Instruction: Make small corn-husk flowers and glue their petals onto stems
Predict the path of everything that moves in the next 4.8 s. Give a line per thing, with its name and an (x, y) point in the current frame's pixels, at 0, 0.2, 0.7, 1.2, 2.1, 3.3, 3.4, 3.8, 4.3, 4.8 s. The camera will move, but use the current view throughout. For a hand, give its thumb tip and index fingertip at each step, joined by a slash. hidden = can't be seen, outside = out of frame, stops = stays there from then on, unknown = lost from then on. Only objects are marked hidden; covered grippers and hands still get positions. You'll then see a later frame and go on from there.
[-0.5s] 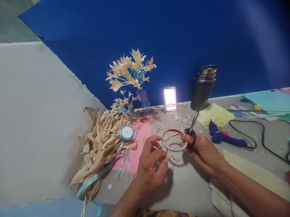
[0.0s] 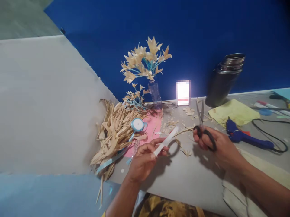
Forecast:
white tape roll: (171, 137) (162, 132) (165, 129) (167, 132) (148, 142) stops
black-handled scissors: (202, 127) (185, 162) (182, 164) (182, 164) (185, 147) (207, 134) (213, 143) (216, 151) hidden hidden
short white tape strip: (159, 149) (155, 146) (155, 148) (159, 153) hidden (164, 134) (164, 135) (181, 138) (190, 147) (192, 142)
left hand: (157, 155)/(156, 156) (153, 153)/(152, 153) (152, 154)/(151, 157) (157, 161)/(155, 161) (150, 162)/(148, 167) (165, 141)/(163, 144) (166, 141)/(164, 144) (181, 145)/(179, 148) (193, 149)/(191, 151) (194, 142)/(192, 145)
right hand: (194, 136)/(193, 137) (188, 178)/(192, 178) (193, 171)/(188, 181) (182, 175)/(189, 181) (186, 157)/(187, 154) (216, 143)/(215, 140) (223, 147)/(220, 145) (230, 158)/(224, 153) (187, 140)/(193, 148) (190, 138)/(194, 145)

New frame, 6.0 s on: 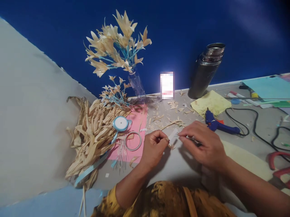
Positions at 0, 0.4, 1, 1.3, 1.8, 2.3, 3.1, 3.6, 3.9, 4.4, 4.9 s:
short white tape strip: (173, 135) (175, 142) (175, 144) (176, 146) (175, 146) (173, 146) (175, 147) (173, 146) stops
left hand: (168, 140)/(168, 144) (171, 140)/(176, 145) (172, 143)/(177, 148) (173, 144)/(177, 148) (173, 146)/(174, 150) (171, 146)/(174, 152) (172, 147)/(177, 151) (170, 146)/(176, 150) (170, 146)/(176, 149) (173, 144)/(178, 150) (173, 146)/(176, 150)
right hand: (181, 135)/(178, 138) (178, 138)/(177, 143) (178, 140)/(178, 145) (180, 141)/(180, 147) (178, 143)/(179, 149) (178, 143)/(178, 149) (179, 143)/(178, 149) (176, 142)/(176, 149) (176, 143)/(176, 148) (181, 142)/(181, 148) (178, 142)/(178, 148)

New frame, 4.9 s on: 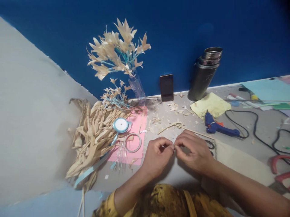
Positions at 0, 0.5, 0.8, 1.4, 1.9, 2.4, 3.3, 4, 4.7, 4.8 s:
left hand: (172, 148)/(175, 152) (172, 148)/(175, 153) (171, 148)/(175, 153) (170, 148)/(172, 152) (172, 148)/(172, 152) (171, 150)/(173, 152) (171, 154)/(170, 157) (168, 157)/(167, 158) (166, 149)/(167, 155) (170, 149)/(169, 153)
right hand: (177, 144)/(177, 150) (176, 144)/(176, 151) (176, 144)/(177, 151) (177, 143)/(177, 150) (177, 145)/(175, 152) (177, 146)/(176, 153) (176, 144)/(177, 146) stops

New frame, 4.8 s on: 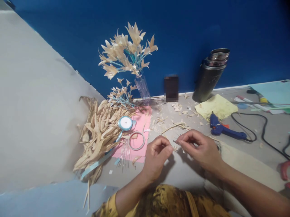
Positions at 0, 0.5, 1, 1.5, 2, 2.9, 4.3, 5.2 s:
short white tape strip: (174, 143) (175, 149) (155, 160) hidden hidden hidden hidden hidden
small corn-husk flower on a stem: (175, 149) (175, 149) (175, 149) (175, 149) (175, 149) (175, 149) (176, 125) (177, 127)
left hand: (173, 147)/(173, 151) (173, 152)/(171, 155) (157, 156)/(151, 164) (160, 142)/(160, 147) (169, 108)/(171, 108) (161, 112)/(162, 116) (175, 129)/(169, 132) (180, 132)/(176, 134)
right hand: (179, 141)/(181, 144) (175, 141)/(182, 145) (182, 131)/(189, 136) (190, 123)/(195, 130) (195, 116)/(201, 124) (195, 118)/(200, 124) (184, 126)/(189, 134) (182, 129)/(187, 134)

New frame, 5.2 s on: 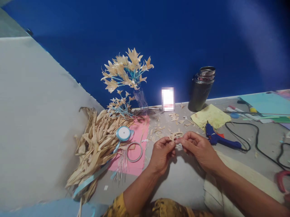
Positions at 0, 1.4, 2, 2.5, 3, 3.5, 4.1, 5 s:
small corn-husk flower on a stem: (174, 138) (174, 134) (175, 139) (172, 144) (173, 141) (171, 141) (170, 144) (169, 146)
left hand: (177, 142)/(173, 144) (173, 141)/(176, 139) (174, 143)/(170, 145) (176, 148)/(168, 150) (175, 146)/(168, 145) (174, 147)/(166, 145) (173, 149)/(166, 144) (178, 154)/(169, 147)
right hand: (178, 140)/(183, 144) (176, 144)/(179, 139) (177, 145)/(179, 142) (177, 149)/(178, 144) (176, 148)/(178, 143) (174, 152)/(177, 143) (174, 155)/(175, 145) (176, 160)/(168, 138)

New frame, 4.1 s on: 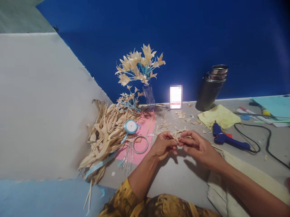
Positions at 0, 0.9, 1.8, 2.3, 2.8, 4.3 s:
small corn-husk flower on a stem: (177, 138) (176, 139) (184, 135) (183, 138) (182, 138) (180, 145)
left hand: (180, 142)/(172, 138) (184, 147)/(175, 141) (179, 137)/(182, 137) (183, 142)/(178, 142) (181, 139)/(178, 143) (182, 143)/(179, 143)
right hand: (181, 148)/(182, 139) (182, 153)/(175, 133) (185, 138)/(180, 126) (183, 140)/(177, 132) (179, 142)/(184, 143) (182, 143)/(178, 143)

